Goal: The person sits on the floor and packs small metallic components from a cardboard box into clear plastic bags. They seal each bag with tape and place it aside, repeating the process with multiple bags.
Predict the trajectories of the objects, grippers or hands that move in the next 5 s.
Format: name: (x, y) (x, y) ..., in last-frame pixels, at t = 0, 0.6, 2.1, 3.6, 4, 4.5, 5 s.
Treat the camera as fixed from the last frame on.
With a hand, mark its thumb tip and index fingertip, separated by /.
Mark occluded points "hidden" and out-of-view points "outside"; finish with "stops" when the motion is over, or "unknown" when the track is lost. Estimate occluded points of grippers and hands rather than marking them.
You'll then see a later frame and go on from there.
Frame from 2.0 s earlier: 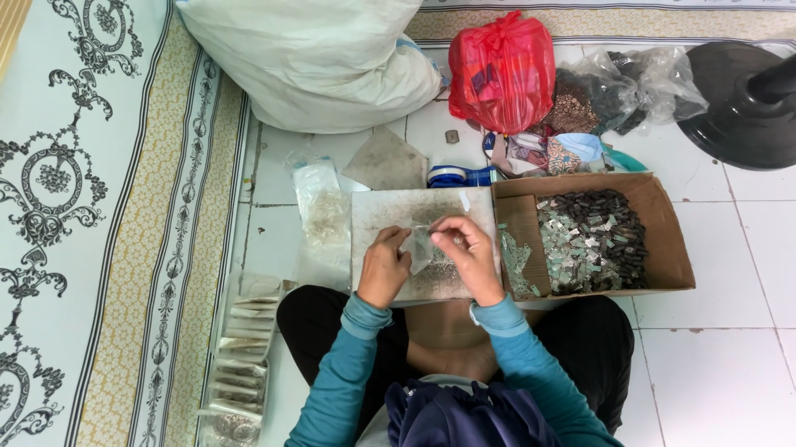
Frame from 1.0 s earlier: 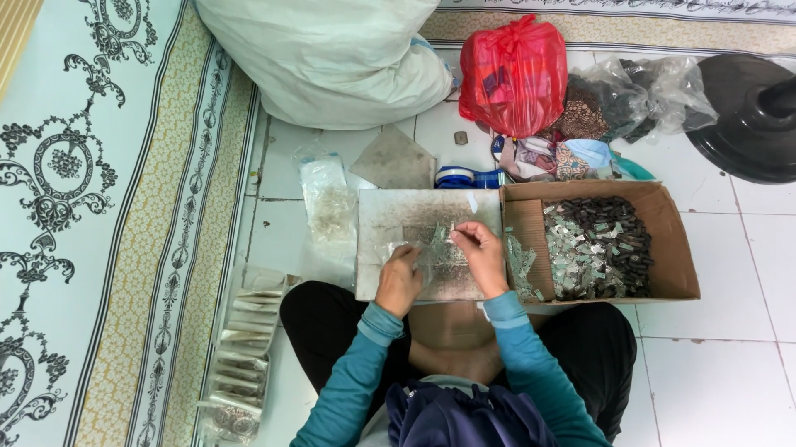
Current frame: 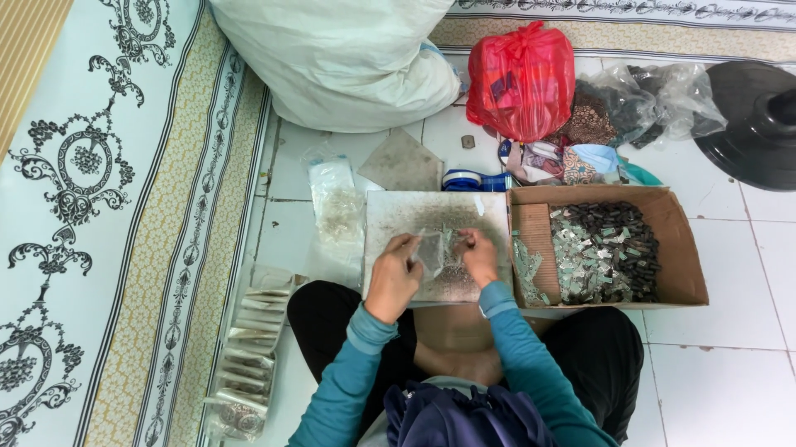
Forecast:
left hand: (419, 261)/(419, 235) (401, 255)/(403, 228) (417, 268)/(417, 235) (425, 260)/(425, 234) (422, 271)/(421, 250) (413, 268)/(413, 238) (431, 272)/(431, 248)
right hand: (453, 245)/(458, 236) (454, 235)/(456, 227) (454, 238)/(446, 229) (449, 260)/(453, 254) (458, 250)/(458, 244) (461, 240)/(453, 235) (465, 255)/(461, 249)

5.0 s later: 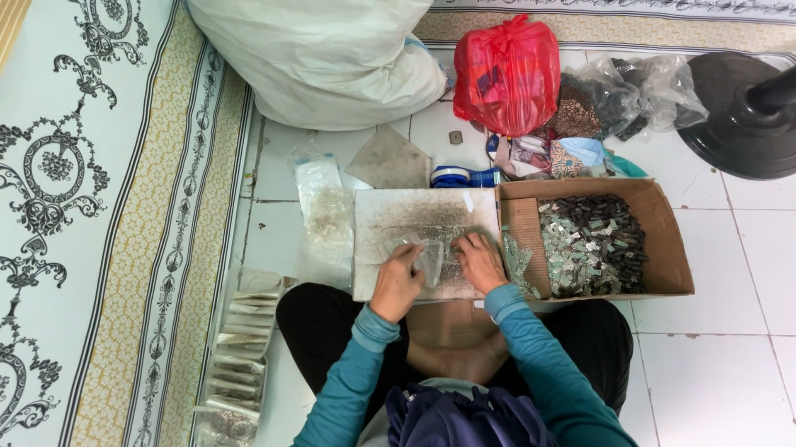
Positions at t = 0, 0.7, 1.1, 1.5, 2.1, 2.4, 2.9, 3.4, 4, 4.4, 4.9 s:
clear plastic bag: (425, 261) (431, 259) (430, 253) (418, 244) (402, 229) (426, 218) (456, 227) (466, 232) (468, 236) (452, 234) (457, 229)
left hand: (423, 270)/(423, 246) (431, 271)/(430, 242) (424, 260)/(422, 233) (413, 246)/(401, 217) (361, 234)/(354, 215) (400, 250)/(388, 239) (440, 261)/(439, 269) (448, 270)/(438, 277) (441, 264)/(438, 272) (445, 271)/(431, 278) (441, 279)/(440, 268)
right hand: (457, 252)/(453, 246) (451, 248)/(454, 244) (441, 241)/(436, 237) (437, 266)/(436, 225) (427, 223)/(428, 223) (429, 216)/(430, 210) (457, 205)/(456, 202) (480, 220)/(482, 217) (478, 225)/(478, 222) (466, 220)/(465, 215) (469, 219)/(464, 211)

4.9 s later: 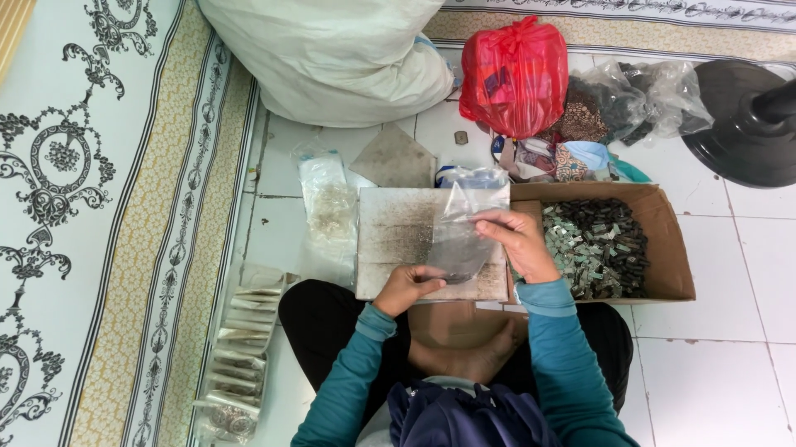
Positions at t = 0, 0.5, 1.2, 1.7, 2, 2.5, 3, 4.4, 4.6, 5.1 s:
clear plastic bag: (465, 233) (443, 265) (439, 287) (440, 292) (441, 293) (440, 293) (439, 290) (435, 269) (435, 267) (432, 262)
left hand: (447, 283)/(446, 272) (421, 241)/(430, 238) (454, 285)/(459, 255) (452, 290)/(462, 262) (453, 288)/(462, 260) (453, 289)/(462, 261) (426, 295)/(449, 280) (419, 283)/(409, 259) (415, 287)/(420, 269) (455, 328)/(441, 272)
right hand: (479, 224)/(474, 216) (461, 279)/(456, 274) (454, 334)/(444, 320) (465, 346)/(454, 338) (465, 358)/(458, 346) (428, 340)/(427, 332) (480, 330)/(466, 317) (458, 277)/(456, 264) (457, 279)/(453, 265) (446, 285)/(442, 271)

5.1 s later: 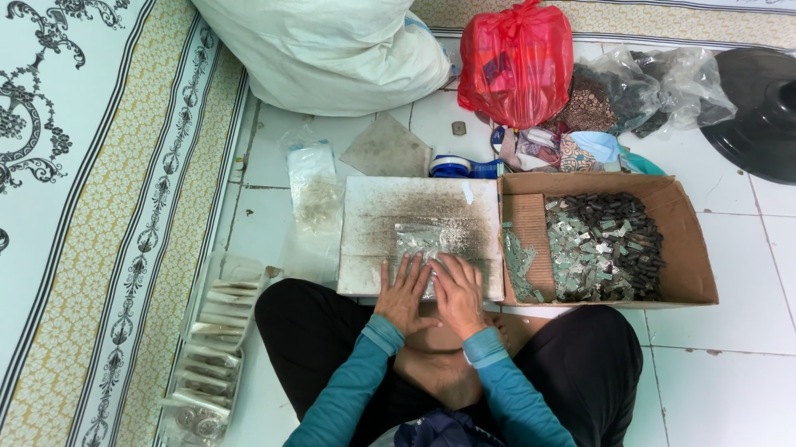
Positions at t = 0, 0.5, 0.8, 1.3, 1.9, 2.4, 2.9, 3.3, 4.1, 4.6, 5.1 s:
clear plastic bag: (419, 253) (419, 252) (421, 256) (424, 249) (423, 248) (422, 247) (422, 246) (421, 246) (422, 243) (422, 241) (427, 236)
left hand: (443, 325)/(430, 264) (420, 300)/(422, 264) (410, 294)/(420, 278) (407, 267)/(403, 249) (425, 275)/(426, 264) (416, 272)/(413, 270) (406, 262)/(410, 256) (414, 269)/(414, 261) (406, 256)/(415, 254) (414, 252)/(413, 252) (407, 247)/(422, 245)
right hand: (433, 278)/(429, 262) (419, 288)/(429, 256) (432, 299)/(429, 267) (442, 263)/(450, 240) (439, 263)/(441, 255) (440, 267)/(441, 266) (441, 258)/(442, 254) (441, 262)/(442, 258) (443, 250)/(442, 247) (443, 250)/(443, 248) (443, 241)/(450, 238)

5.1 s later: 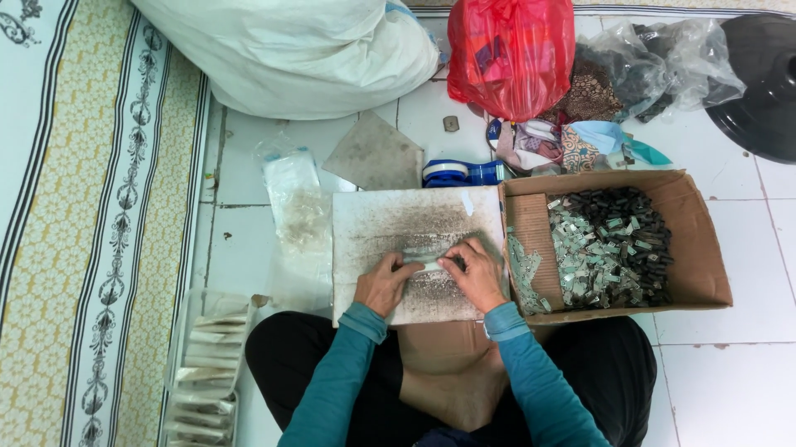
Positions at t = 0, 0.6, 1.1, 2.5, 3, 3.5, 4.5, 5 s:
clear plastic bag: (424, 258) (426, 261) (425, 261) (425, 261) (413, 260) (413, 259) (255, 323) (226, 315)
left hand: (403, 272)/(420, 270) (404, 278)/(417, 268) (402, 280)/(415, 268) (406, 277)/(417, 266) (410, 276)/(417, 274) (417, 281)/(412, 279) (258, 306)/(260, 306) (226, 310)/(227, 302)
right hand: (442, 262)/(449, 258) (492, 163)/(488, 162) (487, 169)/(489, 171) (503, 169)/(504, 145) (436, 266)/(413, 239) (436, 262)/(411, 224) (267, 322)/(271, 319) (232, 314)/(229, 312)

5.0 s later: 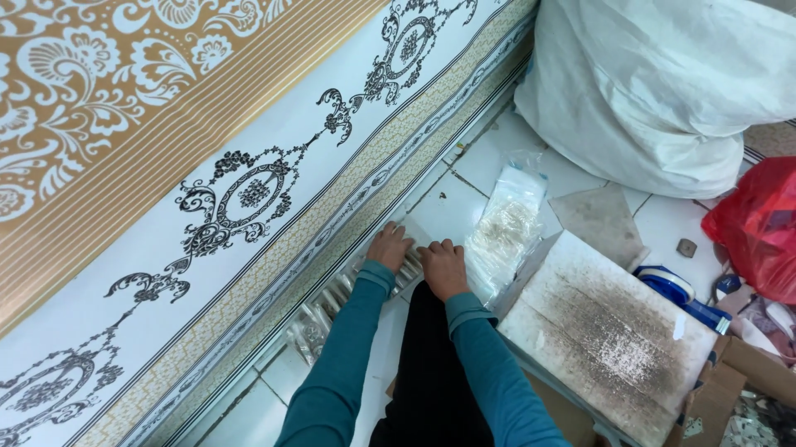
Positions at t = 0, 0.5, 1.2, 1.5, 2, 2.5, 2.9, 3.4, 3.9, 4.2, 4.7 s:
stained grey wiping cloth: (599, 223) (599, 223) (599, 225) (593, 226) (677, 276) (633, 305) (646, 346) (637, 381) (591, 368) (607, 349) (620, 322)
left hand: (405, 247)/(410, 241) (433, 248)/(440, 235) (630, 265)/(625, 261) (635, 259)/(619, 256) (687, 310)/(676, 307) (697, 384)/(696, 370) (690, 374)/(688, 366) (660, 381)/(660, 380) (626, 340)/(630, 346) (627, 365)/(633, 372) (623, 320)/(626, 324)
right hand: (422, 255)/(421, 252) (463, 257)/(455, 250) (649, 308)/(643, 300) (658, 311)/(648, 299) (690, 324)/(683, 306) (654, 357)/(601, 321) (656, 382)/(604, 351) (639, 358)/(612, 335) (574, 367)/(602, 335) (599, 356)/(600, 336) (613, 374)/(622, 365)

